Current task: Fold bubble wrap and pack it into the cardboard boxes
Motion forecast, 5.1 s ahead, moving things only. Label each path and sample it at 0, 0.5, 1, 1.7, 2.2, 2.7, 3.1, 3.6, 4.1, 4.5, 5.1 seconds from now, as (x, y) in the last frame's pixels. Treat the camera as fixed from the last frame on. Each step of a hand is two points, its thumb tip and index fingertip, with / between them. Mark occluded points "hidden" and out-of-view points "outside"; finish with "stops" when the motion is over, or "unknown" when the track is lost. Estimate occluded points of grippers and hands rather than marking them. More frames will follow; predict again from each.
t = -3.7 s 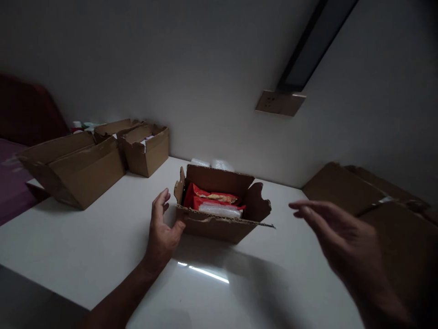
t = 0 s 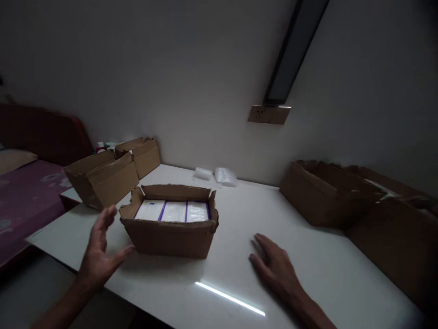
cardboard box with tissue packs: (171, 221) (216, 211) (222, 204) (218, 211) (218, 207) stops
curled bubble wrap sheet: (226, 176) (226, 176) (227, 175) (269, 246) (263, 245) (262, 285) (256, 294) (250, 313) (254, 316) (269, 312) (232, 191)
left hand: (133, 238)/(110, 206) (187, 237)/(180, 210) (190, 225)/(186, 209) (189, 228)/(184, 211) (187, 226)/(179, 209) outside/(262, 297) (248, 301)/(248, 270) (240, 313)/(247, 282) (242, 309)/(239, 268) (227, 245)/(231, 220) (192, 212)/(200, 203)
right hand: (253, 253)/(254, 236) (249, 239)/(241, 231) (228, 179)/(229, 176) (283, 248)/(283, 237) (277, 270)/(261, 245) (282, 325)/(268, 322) outside/(271, 326) (265, 318)/(252, 311) (267, 318)/(261, 301) (280, 310)/(273, 301) (232, 187)/(236, 191)

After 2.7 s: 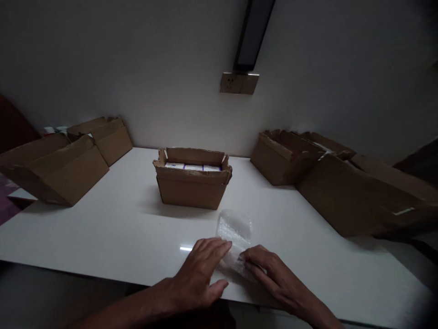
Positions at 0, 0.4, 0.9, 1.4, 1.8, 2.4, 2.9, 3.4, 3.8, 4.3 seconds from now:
curled bubble wrap sheet: (234, 236) (233, 243) (228, 258) (230, 258) (238, 250) (193, 154) (192, 162) (197, 166) (199, 161) (196, 169)
left hand: (220, 279)/(232, 244) (223, 250)/(223, 228) (217, 260)/(221, 236) (218, 257)/(216, 228) (200, 211)/(201, 187) (166, 188)/(172, 177) (164, 184)/(168, 175) (184, 168)/(192, 168) (192, 160)/(201, 161) (182, 165)/(185, 160)
right hand: (246, 259)/(238, 260) (248, 278)/(239, 262) (235, 258)/(226, 256) (237, 258)/(233, 247) (246, 250)/(241, 245) (202, 157)/(207, 162) (199, 156)/(203, 162) (210, 165)/(212, 173) (209, 161)/(211, 157) (211, 174)/(208, 175)

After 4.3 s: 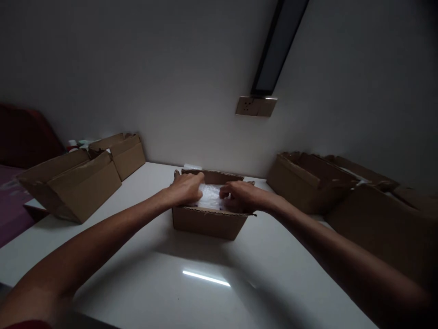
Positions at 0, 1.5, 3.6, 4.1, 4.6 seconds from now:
cardboard box with tissue packs: (211, 207) (214, 185) (344, 229) stops
cardboard box with assorted snacks: (74, 186) (74, 186) (74, 186) (90, 194) (194, 244)
curled bubble wrap sheet: (214, 197) (226, 166) hidden hidden hidden
left hand: (197, 189)/(200, 183) (180, 192)/(177, 178) (154, 216)/(155, 203) (92, 191)/(99, 176) (127, 264)/(115, 233)
right hand: (229, 201)/(224, 201) (245, 202)/(247, 188) unknown

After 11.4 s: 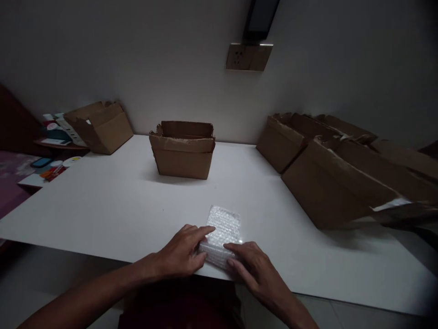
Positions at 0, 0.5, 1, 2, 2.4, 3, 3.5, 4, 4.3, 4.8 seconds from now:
cardboard box with assorted snacks: (183, 151) (183, 151) (183, 151) (191, 166) (200, 206) (202, 210) (196, 207) (251, 189) (214, 170) (259, 173)
rolled bubble wrap strip: (221, 239) (219, 225) (214, 249) (262, 216) (231, 205) (190, 191) (200, 193) (248, 179) (220, 158) (261, 164)
left hand: (202, 252)/(215, 229) (203, 232)/(200, 215) (208, 245)/(199, 217) (180, 174)/(188, 176) (165, 224)/(181, 224) (165, 232)/(178, 233) (148, 223)/(136, 197) (205, 202)/(205, 186) (186, 192)/(182, 182) (219, 180)/(221, 171)
right hand: (232, 257)/(225, 244) (229, 244)/(224, 235) (229, 244)/(227, 230) (271, 223)/(266, 216) unknown

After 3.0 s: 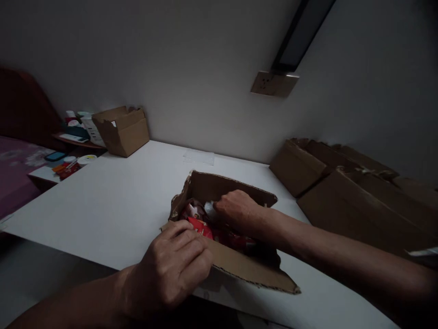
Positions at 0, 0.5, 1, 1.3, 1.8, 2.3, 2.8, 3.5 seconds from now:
cardboard box with assorted snacks: (229, 233) (219, 228) (278, 216) (243, 193) (285, 200) (286, 175) (292, 170) (291, 165)
rolled bubble wrap strip: (212, 209) (225, 213) (278, 206) (252, 181) (287, 190) (296, 166) (298, 162) hidden
left hand: (204, 260)/(217, 261) (168, 240)/(159, 210) (228, 223)/(226, 205) (211, 211)/(205, 199) (239, 200)/(241, 190) (262, 188)/(258, 174) (262, 187)/(262, 174) (222, 218)/(225, 208)
right hand: (220, 215)/(223, 217) (297, 268)/(293, 240) (294, 258)/(294, 251) (280, 234)/(278, 218) (295, 233)/(299, 224) (284, 211)/(294, 197) (276, 207)/(286, 195) (245, 212)/(246, 202)

